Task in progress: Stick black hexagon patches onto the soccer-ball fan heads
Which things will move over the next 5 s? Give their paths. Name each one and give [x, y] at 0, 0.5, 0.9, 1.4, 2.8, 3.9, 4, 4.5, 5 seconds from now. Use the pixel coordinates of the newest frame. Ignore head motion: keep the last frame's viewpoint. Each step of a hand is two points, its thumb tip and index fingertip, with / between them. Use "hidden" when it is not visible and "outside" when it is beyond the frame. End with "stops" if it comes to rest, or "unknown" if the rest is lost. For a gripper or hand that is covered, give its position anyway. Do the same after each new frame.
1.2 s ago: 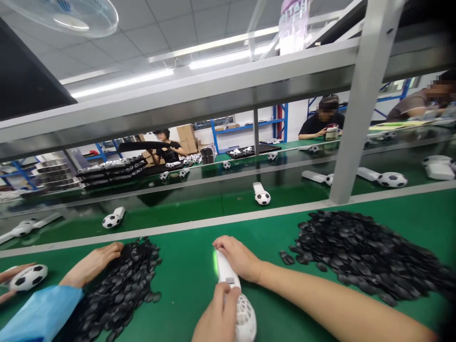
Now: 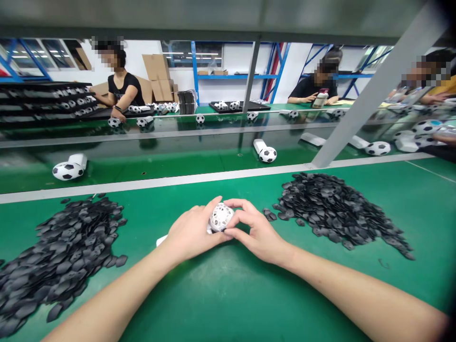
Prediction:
white soccer-ball handheld fan: [211, 223] [212, 222] [208, 222] [213, 216] [217, 219] [216, 219] [215, 220] [220, 217] [219, 218]
black hexagon patch: [225, 229] [223, 230] [218, 229] [212, 226] [217, 230] hidden hidden hidden hidden
black hexagon patch: [266, 212] [266, 212] [267, 211] [267, 211] [234, 233] [227, 239] [224, 241] [213, 237] [206, 237]
left hand: [232, 234]/[221, 198] [229, 233]/[223, 204] [211, 226]/[219, 207] [208, 227]/[226, 204] [236, 241]/[232, 209] [238, 250]/[232, 213] [237, 250]/[233, 217] [224, 247]/[233, 218] [224, 248]/[228, 219]
right hand: [227, 229]/[229, 233] [227, 231]/[225, 205] [258, 205]/[257, 206] [269, 213]/[265, 214] [239, 235]/[241, 235] [298, 171]/[320, 146] [282, 181]/[281, 173] [267, 211]/[262, 213] [263, 214]/[256, 215]

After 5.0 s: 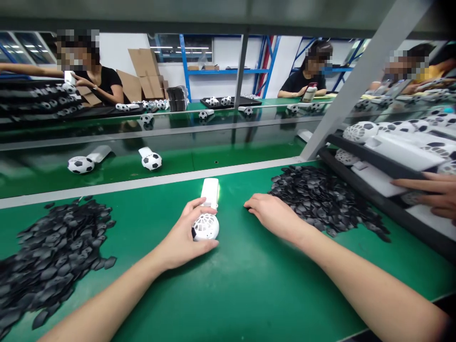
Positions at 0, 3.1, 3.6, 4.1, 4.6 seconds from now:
white soccer-ball handheld fan: [207, 214] hidden hidden [214, 215] [216, 217]
black hexagon patch: [247, 207] hidden hidden hidden [216, 232]

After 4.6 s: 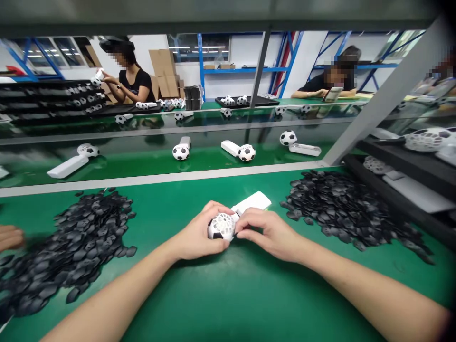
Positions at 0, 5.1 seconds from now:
white soccer-ball handheld fan: [234, 218] [228, 155]
left hand: [225, 242]/[234, 216] [117, 158]/[124, 149]

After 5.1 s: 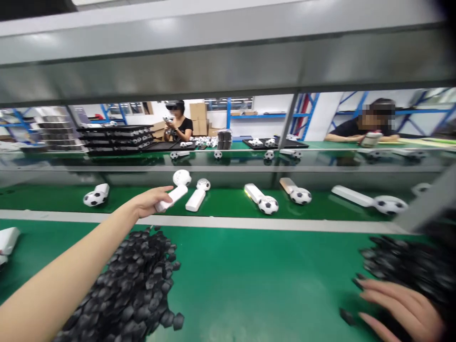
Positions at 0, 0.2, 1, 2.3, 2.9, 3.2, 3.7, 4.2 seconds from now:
white soccer-ball handheld fan: [175, 191] [258, 263] hidden [287, 310] [289, 310] [289, 311] [289, 310] [272, 290]
black hexagon patch: hidden hidden [376, 289] [351, 298] [323, 337] [320, 338] [313, 330] [281, 314]
left hand: [174, 200]/[178, 190] [237, 282]/[254, 245] unknown

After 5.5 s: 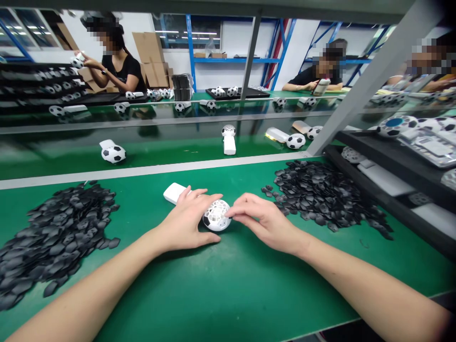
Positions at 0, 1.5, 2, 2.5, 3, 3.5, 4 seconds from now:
white soccer-ball handheld fan: [204, 209] [211, 212] [209, 213] [210, 210] [203, 199] [206, 199] [211, 189]
black hexagon patch: [229, 218] [221, 229] [218, 230] [215, 232] [198, 220] [197, 220] hidden
left hand: [220, 239]/[223, 198] [226, 234]/[223, 200] [227, 235]/[224, 203] [227, 241]/[227, 204] [211, 226]/[219, 202] [213, 219]/[219, 196] [273, 153]/[266, 148]

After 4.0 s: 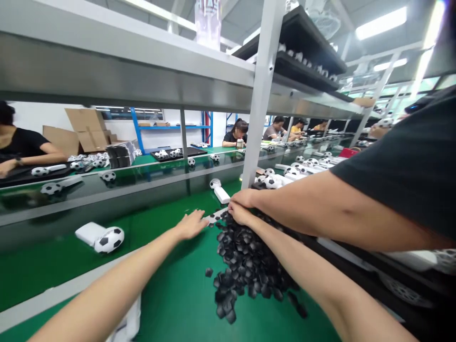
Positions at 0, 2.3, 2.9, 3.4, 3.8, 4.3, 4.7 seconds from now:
white soccer-ball handheld fan: [128, 321] [128, 321] [128, 321] outside outside outside outside
black hexagon patch: hidden hidden hidden hidden [175, 329] outside outside
left hand: [210, 220]/[206, 213] [203, 223]/[209, 222] [214, 259]/[217, 240] outside/[136, 332] outside outside outside

